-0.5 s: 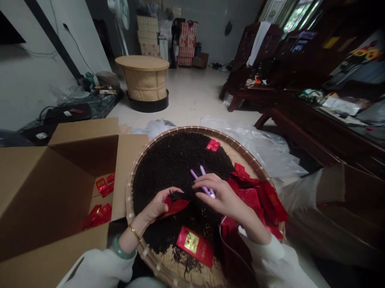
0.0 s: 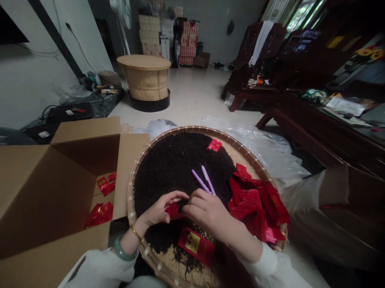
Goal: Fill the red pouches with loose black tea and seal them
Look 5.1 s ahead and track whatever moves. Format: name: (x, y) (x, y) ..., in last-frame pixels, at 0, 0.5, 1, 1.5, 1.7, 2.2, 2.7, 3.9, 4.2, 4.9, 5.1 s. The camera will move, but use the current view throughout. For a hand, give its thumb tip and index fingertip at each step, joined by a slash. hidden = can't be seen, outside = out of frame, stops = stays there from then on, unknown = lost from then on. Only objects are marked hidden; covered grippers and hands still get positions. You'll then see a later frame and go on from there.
red pouch with gold label: (174, 211) (177, 209) (175, 207) (181, 210) (180, 205) (177, 200) (179, 198) (173, 212) (176, 214) (178, 204) (179, 203)
left hand: (168, 224)/(186, 198) (174, 191)/(189, 207) (178, 193)/(188, 201) (183, 197)/(185, 196) (183, 196)/(184, 195) (185, 203)/(186, 191) (183, 199)/(187, 193) (177, 187)/(176, 200) (182, 192)/(179, 199) (187, 217)/(186, 205) (188, 218)/(186, 207)
right hand: (184, 210)/(181, 212) (181, 197)/(185, 204) (182, 193)/(179, 185) (182, 195)/(185, 196) (184, 194)/(184, 194) (188, 200)/(182, 200) (200, 198)/(197, 203) (183, 200)/(183, 188) (180, 192)/(185, 196) (182, 189)/(184, 188) (181, 192)/(184, 195)

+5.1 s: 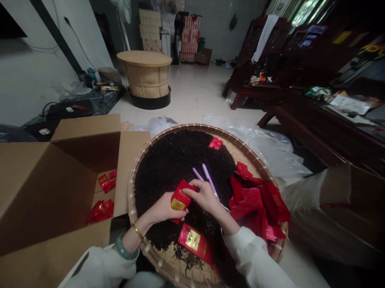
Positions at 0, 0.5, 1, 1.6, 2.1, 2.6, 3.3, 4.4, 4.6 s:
red pouch with gold label: (180, 201) (176, 208) (174, 214) (176, 198) (176, 212) (180, 215) (174, 217) (175, 208) (175, 205)
left hand: (189, 216)/(187, 205) (177, 187)/(189, 206) (187, 219)/(189, 211) (186, 208)/(186, 197) (188, 220)/(188, 210) (187, 219)/(186, 213) (175, 187)/(189, 207) (186, 207)/(186, 196) (184, 204)/(184, 197)
right hand: (182, 190)/(185, 193) (180, 184)/(185, 193) (174, 191)/(174, 198) (195, 189)/(190, 182) (183, 224)/(188, 219) (187, 212)/(183, 211) (185, 205)/(184, 207) (179, 194)/(185, 190) (180, 195)/(181, 197)

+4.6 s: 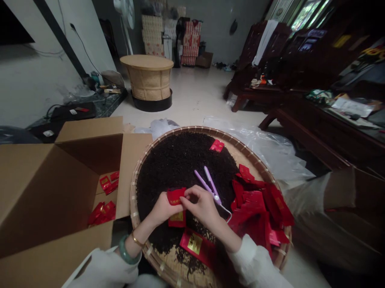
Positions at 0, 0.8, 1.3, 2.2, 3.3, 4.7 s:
red pouch with gold label: (177, 208) (179, 211) (177, 208) (176, 205) (178, 214) (176, 216)
purple handheld heat sealer: (208, 184) (208, 184) (208, 184) (204, 178) (188, 194) (187, 193)
left hand: (187, 206)/(186, 200) (183, 193)/(189, 199) (183, 190)/(185, 196) (186, 199)/(187, 194) (189, 207)/(188, 201) (177, 189)/(182, 193)
right hand: (183, 198)/(183, 199) (182, 190)/(185, 193) (179, 188)/(181, 189) (202, 183)/(206, 169) (188, 202)/(185, 195) (186, 198)/(184, 197)

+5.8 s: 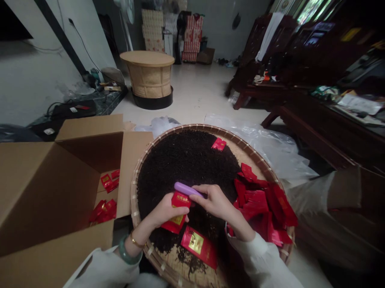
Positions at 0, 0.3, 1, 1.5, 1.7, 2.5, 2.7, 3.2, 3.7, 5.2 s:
red pouch with gold label: (177, 214) (178, 215) (176, 215) (178, 210) (178, 211) (179, 206) (165, 196) (109, 212) stops
red pouch with gold label: (199, 246) (199, 246) (199, 246) (199, 246) (199, 246) (199, 246) (199, 246) (192, 243) (191, 219) (181, 208)
purple handheld heat sealer: (191, 191) (189, 193) (188, 192) (202, 182) (200, 179) stops
left hand: (191, 209)/(189, 202) (189, 219)/(192, 205) (177, 188)/(188, 202) (182, 190)/(181, 192) (181, 190)/(182, 195) (185, 193)/(191, 196) (155, 176)/(177, 184) (122, 173)/(120, 167) (190, 208)/(190, 199) (179, 201)/(179, 200)
right hand: (189, 196)/(187, 195) (187, 200)/(186, 197) (187, 196)/(184, 194) (200, 183)/(202, 177) (183, 193)/(187, 194) (189, 184)/(187, 190) (191, 186)/(188, 198) (201, 246)/(193, 229) (192, 208)/(187, 202) (191, 193)/(194, 197)

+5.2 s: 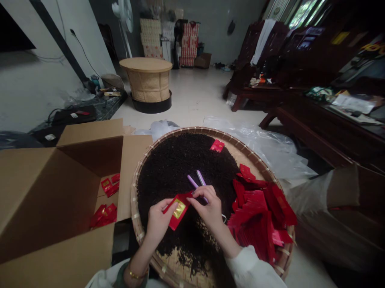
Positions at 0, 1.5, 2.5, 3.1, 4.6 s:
red pouch with gold label: (180, 210) (181, 205) (171, 221) (160, 202) (167, 206)
left hand: (179, 203)/(179, 202) (180, 218)/(178, 192) (176, 204)/(177, 215) (156, 186)/(171, 188) (160, 194)/(169, 193)
right hand: (189, 195)/(193, 199) (187, 199)/(173, 208) (169, 228)/(178, 230) (191, 198)/(191, 182) (181, 190)/(181, 186)

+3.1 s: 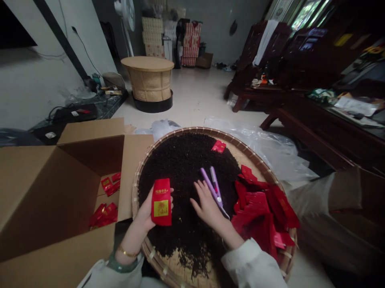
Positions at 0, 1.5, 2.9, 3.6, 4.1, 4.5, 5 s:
red pouch with gold label: (161, 202) (169, 207) (182, 204) stops
handful of black tea leaves: hidden (187, 192) (197, 190) (189, 195) (187, 198) (188, 196) hidden
left hand: (157, 186)/(173, 188) (161, 194)/(170, 193) (187, 208)/(184, 196) (185, 208)/(182, 204) stops
right hand: (192, 199)/(192, 182) (182, 191)/(182, 186) (199, 178)/(192, 176) (196, 200)/(185, 185) (191, 203)/(180, 197) (196, 203)/(187, 185) (197, 197)/(191, 193)

